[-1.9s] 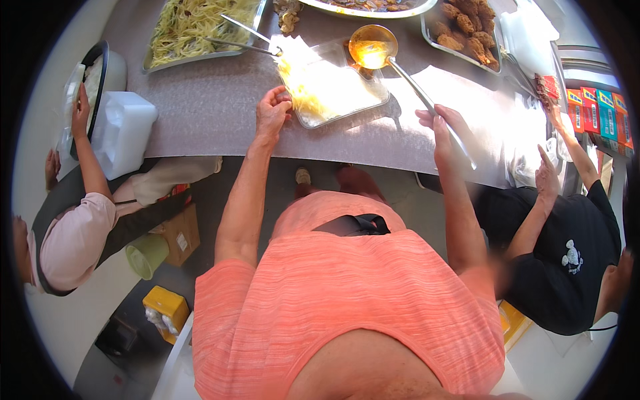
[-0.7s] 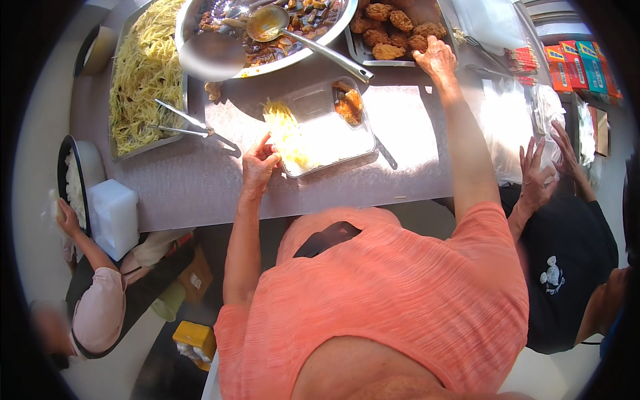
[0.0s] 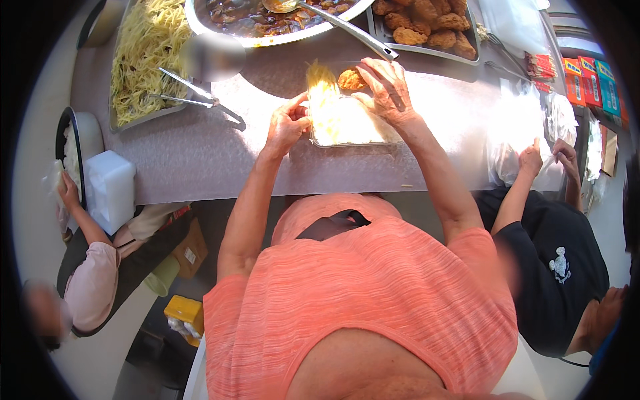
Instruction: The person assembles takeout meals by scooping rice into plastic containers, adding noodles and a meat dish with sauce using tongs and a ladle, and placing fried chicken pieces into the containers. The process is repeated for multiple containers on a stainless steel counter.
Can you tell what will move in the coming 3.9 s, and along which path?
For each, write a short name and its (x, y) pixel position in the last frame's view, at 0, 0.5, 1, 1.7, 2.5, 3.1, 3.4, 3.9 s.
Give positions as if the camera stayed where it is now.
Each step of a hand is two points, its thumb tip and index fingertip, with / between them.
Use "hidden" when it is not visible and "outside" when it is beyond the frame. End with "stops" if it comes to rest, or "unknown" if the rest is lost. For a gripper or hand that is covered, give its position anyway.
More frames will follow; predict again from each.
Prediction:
steel serving tongs: (190, 93) (190, 93) (190, 93) (178, 80) (148, 85) (145, 81) (115, 75) (127, 80)
clear plastic meal container: (352, 105) (382, 110) (377, 114) stops
fried chicken piece: (353, 80) (370, 88) (390, 98) hidden hidden hidden hidden hidden
left hand: (310, 119)/(309, 94) (357, 115)/(362, 90) (272, 151)/(266, 133) (167, 168)/(158, 163) stops
right hand: (359, 91)/(360, 68) (379, 100)/(379, 85) (301, 131)/(294, 114) (209, 79)/(227, 83) (169, 68)/(170, 60) (174, 67)/(175, 60) (135, 58)/(139, 51) (138, 64)/(142, 61)

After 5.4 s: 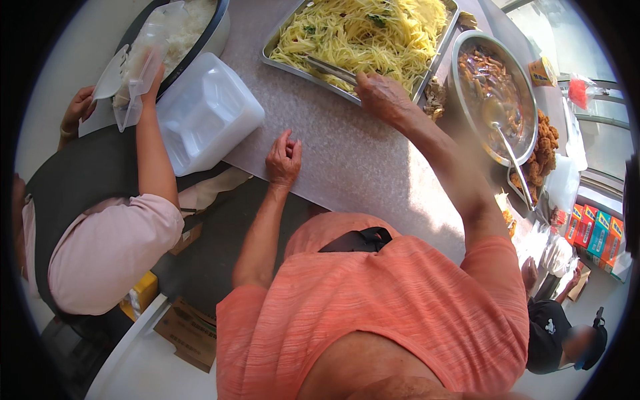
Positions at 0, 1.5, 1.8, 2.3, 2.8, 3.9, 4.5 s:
steel serving tongs: (338, 73) (400, 75) (388, 89) (397, 74) (392, 77) (395, 88) (396, 84)
clear plastic meal container: (142, 70) (142, 70) (142, 70) (142, 70) (142, 70) (142, 70) (352, 172)
left hand: (298, 142)/(290, 131) (298, 142)/(290, 131) (297, 141)/(290, 130) (289, 145)/(282, 136) (283, 169)/(278, 159) (285, 173)/(283, 168) (299, 173)/(298, 171)
right hand: (365, 88)/(368, 86) (411, 95)/(417, 102) (404, 120)/(420, 109) (405, 94)/(413, 93) (407, 105)/(421, 101) (408, 114)/(423, 106) (412, 110)/(414, 105)

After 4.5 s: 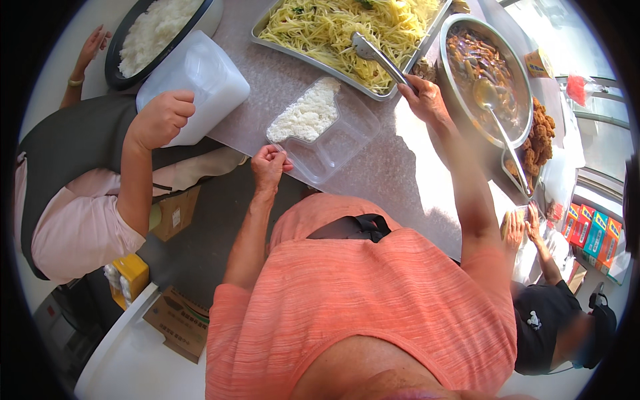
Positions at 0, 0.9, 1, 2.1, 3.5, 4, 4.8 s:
steel serving tongs: (383, 61) (361, 112) (361, 111) (387, 73) (361, 118) (365, 119) (378, 65)
clear plastic meal container: (323, 130) (307, 126) (307, 125) (310, 125) (304, 126) stops
left hand: (283, 150)/(282, 148) (273, 145)/(272, 144) (273, 146)/(272, 145) (261, 140)/(254, 137) (309, 110)/(305, 101) (324, 114)/(323, 107) (319, 151)/(314, 143)
right hand: (400, 86)/(402, 82) (387, 137)/(391, 124) (386, 138)/(391, 126) (401, 99)/(415, 92) (387, 147)/(390, 134) (390, 152)/(395, 142) (396, 91)/(402, 91)

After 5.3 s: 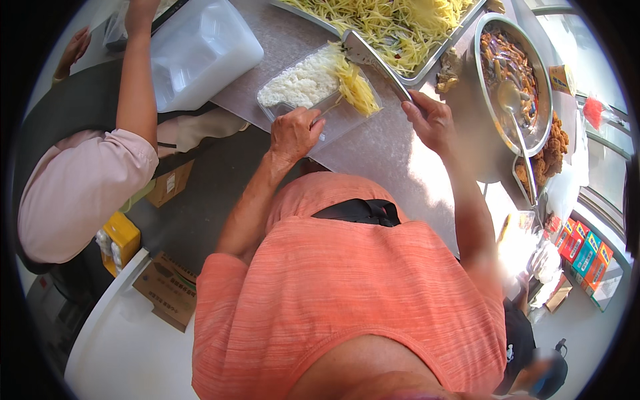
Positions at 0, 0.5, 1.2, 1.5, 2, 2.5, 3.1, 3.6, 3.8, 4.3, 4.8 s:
steel serving tongs: (380, 65) (366, 76) (416, 53) (402, 50) (416, 49) (384, 77) (378, 73) (399, 54) (408, 59) (410, 63) (415, 70)
left hand: (322, 122)/(318, 114) (300, 120)/(295, 112) (313, 47)/(314, 44) (311, 59)/(310, 57) (332, 114)/(329, 108) (332, 114)/(327, 111) (328, 114)/(324, 111) (307, 45)/(307, 38) (307, 42)/(307, 39) (309, 43)/(311, 41) (276, 63)/(278, 50)
right hand: (404, 104)/(405, 96) (392, 109)/(398, 101) (429, 91)/(438, 87) (416, 78)/(427, 72) (428, 77)/(429, 71) (404, 109)/(411, 108) (398, 108)/(408, 101) (405, 77)/(420, 69) (404, 79)/(423, 72) (421, 91)/(440, 79) (458, 147)/(457, 141)

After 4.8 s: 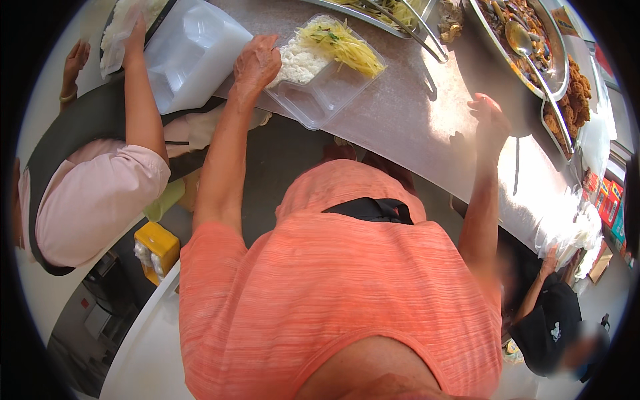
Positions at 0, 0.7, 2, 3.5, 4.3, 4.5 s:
long steel ladle: (540, 78) (547, 83) (547, 78) (553, 81) (553, 127) (541, 141)
clear plastic meal container: (324, 71) (352, 76) (427, 107) (430, 101) (433, 91) (429, 95)
portion of yellow noodles: (347, 47) (378, 44) (422, 102) (426, 113) (427, 105) (424, 110)
left hand: (273, 47)/(273, 35) (306, 96)/(307, 87) (385, 112)/(385, 108) (403, 123)/(401, 117) (407, 114)/(404, 109) (405, 119)/(401, 113)
right hand: (479, 99)/(477, 93) (560, 108)/(555, 100) (544, 104)/(546, 97) (566, 97)/(560, 87) (570, 155)/(565, 143) (551, 168)/(547, 157)

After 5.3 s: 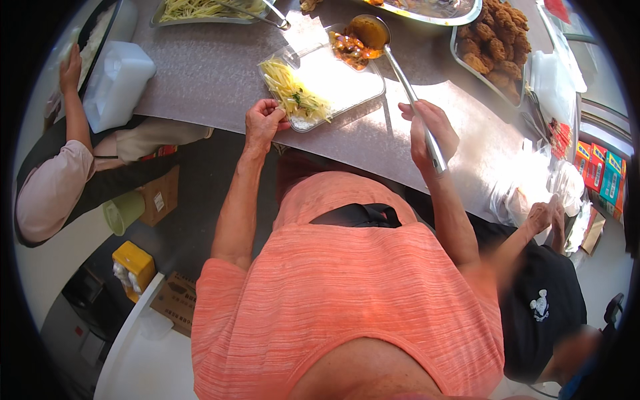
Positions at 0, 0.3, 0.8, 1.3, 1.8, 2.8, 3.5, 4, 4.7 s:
long steel ladle: (398, 72) (397, 72) (421, 66) (447, 16) (440, 24) (428, 19) (427, 19) (423, 17) (442, 21)
clear plastic meal container: (324, 81) (323, 82) (318, 84) (324, 85) (324, 85) (324, 85) (342, 81) (412, 99) (412, 99)
portion of yellow noodles: (294, 91) (294, 91) (290, 95) (298, 82) (298, 82) (298, 82) (309, 84) (381, 97) (381, 97)
left hand: (283, 109)/(280, 105) (283, 109)/(280, 106) (278, 112)/(276, 107) (324, 63)/(325, 51) (352, 66)/(358, 63) outside (295, 55)/(272, 51) (358, 75)/(338, 57) (325, 76)/(318, 57)
right hand: (418, 117)/(416, 102) (426, 113)/(423, 100) (484, 117)/(471, 103) (473, 34)/(470, 24) (457, 34)/(453, 25) (447, 39)/(449, 26) (399, 93)/(400, 81) (449, 42)/(460, 30) (474, 51)/(469, 42)

